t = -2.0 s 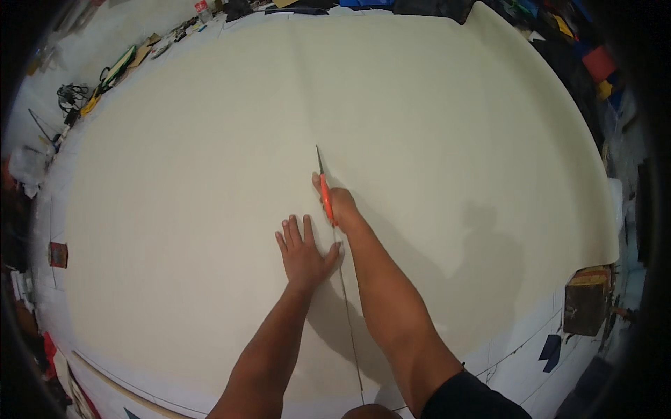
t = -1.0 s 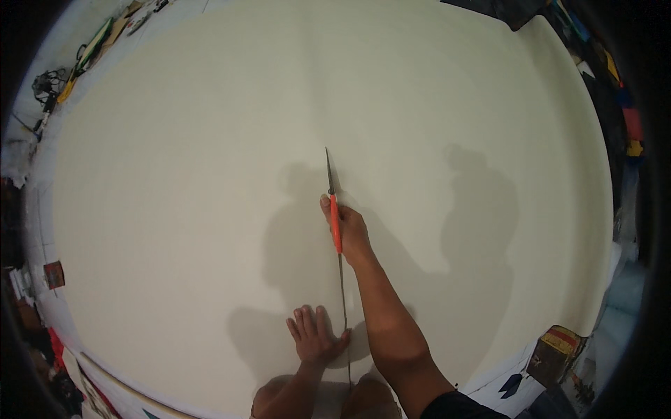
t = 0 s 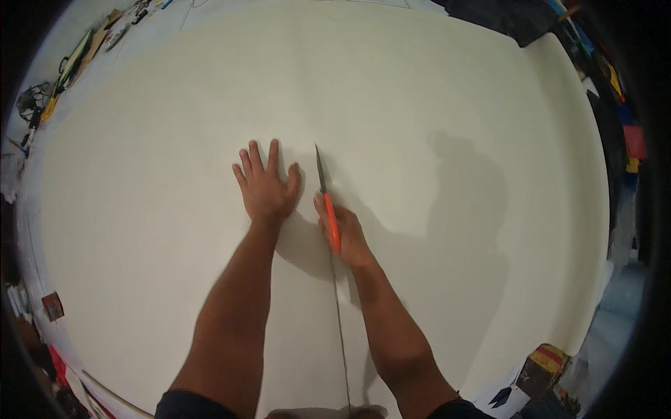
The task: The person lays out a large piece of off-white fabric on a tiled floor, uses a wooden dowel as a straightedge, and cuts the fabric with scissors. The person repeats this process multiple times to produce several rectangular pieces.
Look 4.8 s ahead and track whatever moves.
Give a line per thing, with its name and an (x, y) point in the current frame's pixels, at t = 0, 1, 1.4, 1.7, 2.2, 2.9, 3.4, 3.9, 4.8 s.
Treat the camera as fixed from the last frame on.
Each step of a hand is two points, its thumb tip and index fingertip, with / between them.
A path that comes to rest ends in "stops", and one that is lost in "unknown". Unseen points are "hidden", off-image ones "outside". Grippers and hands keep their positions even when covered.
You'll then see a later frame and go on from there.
orange-handled scissors: (326, 197) (291, 34) (296, 10) outside (408, 305) (411, 329) outside outside outside
off-white fabric sheet on a roll: (430, 199) (430, 199) (430, 199) (430, 199) (430, 199) (430, 199) (430, 199) (430, 199) (565, 306)
left hand: (290, 167)/(270, 142) (294, 188)/(273, 162) (296, 194)/(277, 168) (298, 197)/(279, 170) (293, 187)/(273, 162) (267, 324)/(253, 310) outside/(242, 413) outside outside
right hand: (317, 198)/(321, 221) (288, 63)/(301, 89) (285, 34)/(299, 56) (284, 16)/(298, 36) (386, 309)/(407, 296) (385, 312)/(410, 301) (389, 418)/(400, 413) (378, 418)/(385, 410) (498, 418)/(485, 412)

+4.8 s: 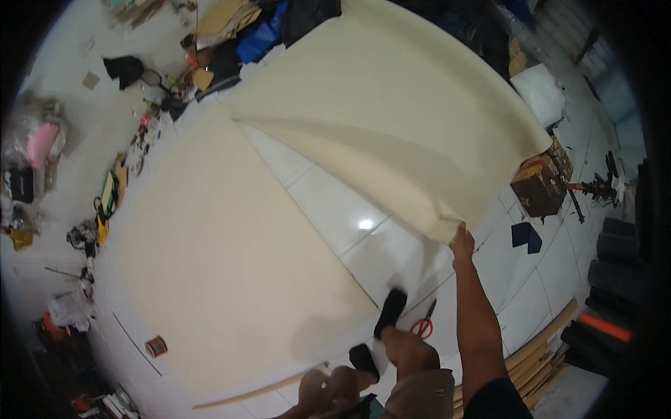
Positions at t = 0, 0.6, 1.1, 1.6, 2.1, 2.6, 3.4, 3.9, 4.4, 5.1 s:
off-white fabric sheet on a roll: (404, 115) (404, 83) (343, 30) (259, 55) (152, 159) (121, 230) (88, 289) (82, 319) (82, 334) (136, 331)
left hand: (335, 378)/(325, 376) (388, 149)/(378, 147) (318, 133)/(319, 124) (173, 114)/(180, 114) (120, 176)/(128, 178) (107, 244)/(113, 249) (83, 280)/(88, 277) (76, 290)/(78, 288) (77, 305)/(78, 301) (107, 310)/(113, 311)
right hand: (464, 223)/(456, 229) (488, 263)/(511, 243) (399, 177)/(406, 147) (235, 318)/(258, 310) (203, 375)/(217, 376) (178, 389)/(188, 395) (145, 392)/(151, 396) (130, 385)/(134, 387) (117, 388)/(120, 389) (152, 382)/(153, 381)

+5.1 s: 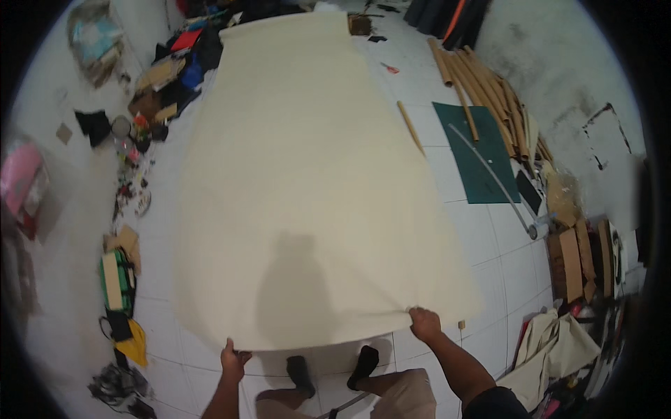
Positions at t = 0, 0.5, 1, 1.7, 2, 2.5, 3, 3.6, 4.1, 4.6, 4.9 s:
off-white fabric sheet on a roll: (309, 173) (294, 191) (294, 215) (286, 201) (294, 188) (304, 186) (316, 199) (306, 192) (312, 202) (319, 208) (327, 217)
red tin can weight: (347, 302) (347, 302) (347, 302) (347, 302) (347, 302) (347, 302) (345, 298) (341, 317) (344, 350) stops
left hand: (230, 339)/(240, 338) (251, 310)/(260, 307) (198, 337)/(195, 335) (174, 326)/(177, 321) (226, 309)/(225, 306) (223, 298)/(218, 299) (244, 301)/(251, 303) (255, 298)/(259, 302) (253, 300)/(254, 306) (247, 308)/(248, 315) (247, 309)/(247, 316)
right hand: (414, 319)/(412, 312) (404, 292)/(402, 285) (457, 289)/(459, 289) (403, 305)/(402, 297) (399, 291)/(397, 282) (414, 279)/(412, 272) (359, 304)/(367, 298) (342, 325)/(346, 317) (341, 359)/(341, 347) (351, 330)/(357, 327) (444, 291)/(444, 292)

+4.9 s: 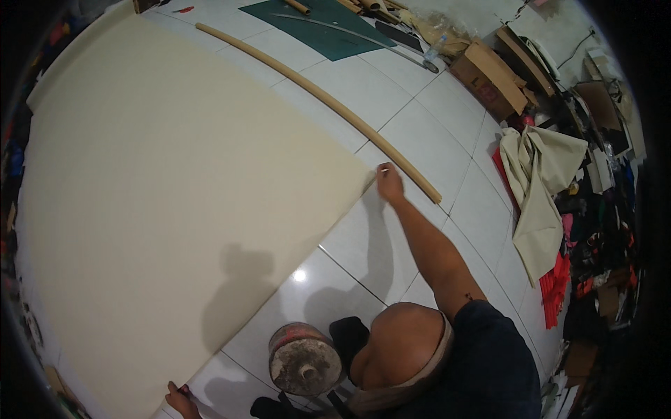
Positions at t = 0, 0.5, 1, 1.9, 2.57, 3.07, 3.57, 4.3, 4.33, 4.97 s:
off-white fabric sheet on a roll: (168, 194) (180, 192) (167, 250) (141, 275) (107, 149) stops
red tin can weight: (304, 360) (304, 360) (304, 360) (304, 360) (286, 344) (239, 293) (232, 288) stops
left hand: (168, 379)/(177, 388) (167, 383)/(177, 392) (161, 390)/(172, 396) (171, 394)/(174, 405) (206, 367)/(189, 356) (218, 378)/(202, 366) (270, 410)/(263, 394) (338, 58)/(307, 116) (358, 38)/(327, 89) outside
right hand: (377, 170)/(379, 172) (364, 170)/(371, 170) (373, 163)/(378, 161) (317, 229)/(310, 214) (294, 351)/(294, 340) (237, 303)/(242, 290) (408, 358)/(397, 321) (511, 106)/(512, 116) (500, 80)/(500, 89) (464, 33)/(473, 43)

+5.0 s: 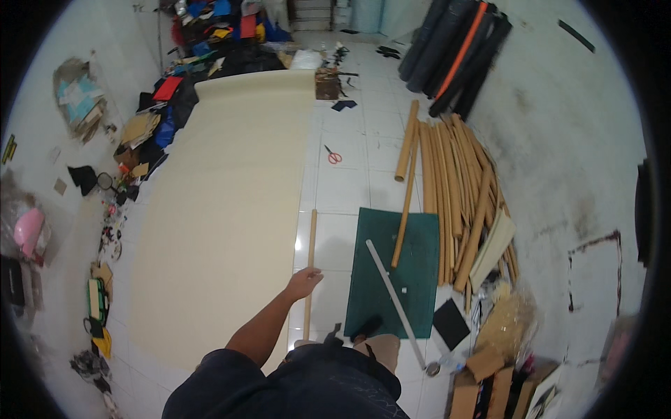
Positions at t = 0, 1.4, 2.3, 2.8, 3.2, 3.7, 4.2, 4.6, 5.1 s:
long wooden dowel: (310, 267) (310, 267) (310, 267) (310, 267) (310, 267) (310, 267) (310, 267) (311, 268) (276, 235)
left hand: (320, 278)/(316, 274) (324, 160)/(320, 167) (324, 239)/(319, 245) (303, 231)/(295, 230) (299, 233)/(293, 232) (298, 230)/(292, 228) (300, 229)/(293, 229) (315, 267)/(321, 274) (282, 235)/(281, 246)
right hand: (390, 411)/(390, 417) (339, 125)/(336, 126) (303, 165)/(295, 165) (305, 172)/(299, 172) stops

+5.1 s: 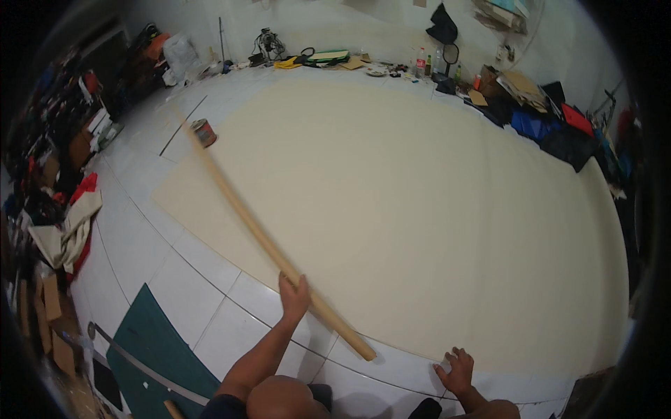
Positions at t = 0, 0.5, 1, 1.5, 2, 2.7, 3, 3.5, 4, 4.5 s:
long wooden dowel: (267, 246) (307, 242) (305, 242) (371, 190) (467, 222) (428, 212) (335, 238) (277, 289) (358, 203) (332, 153)
left hand: (303, 278)/(290, 271) (324, 282)/(312, 278) (306, 275)/(286, 259) (303, 273)/(283, 257) (301, 277)/(285, 260) (308, 282)/(288, 264) (297, 279)/(282, 265) (249, 286)/(241, 280) (289, 265)/(270, 252) (288, 270)/(269, 256)
right hand: (435, 370)/(447, 356) (437, 372)/(447, 359) (338, 312)/(346, 289) (394, 236)/(392, 218) (467, 315)/(478, 298) (440, 299)/(449, 281) (415, 332)/(410, 313) (374, 342)/(363, 328) (429, 281)/(427, 264) (337, 181)/(342, 168)

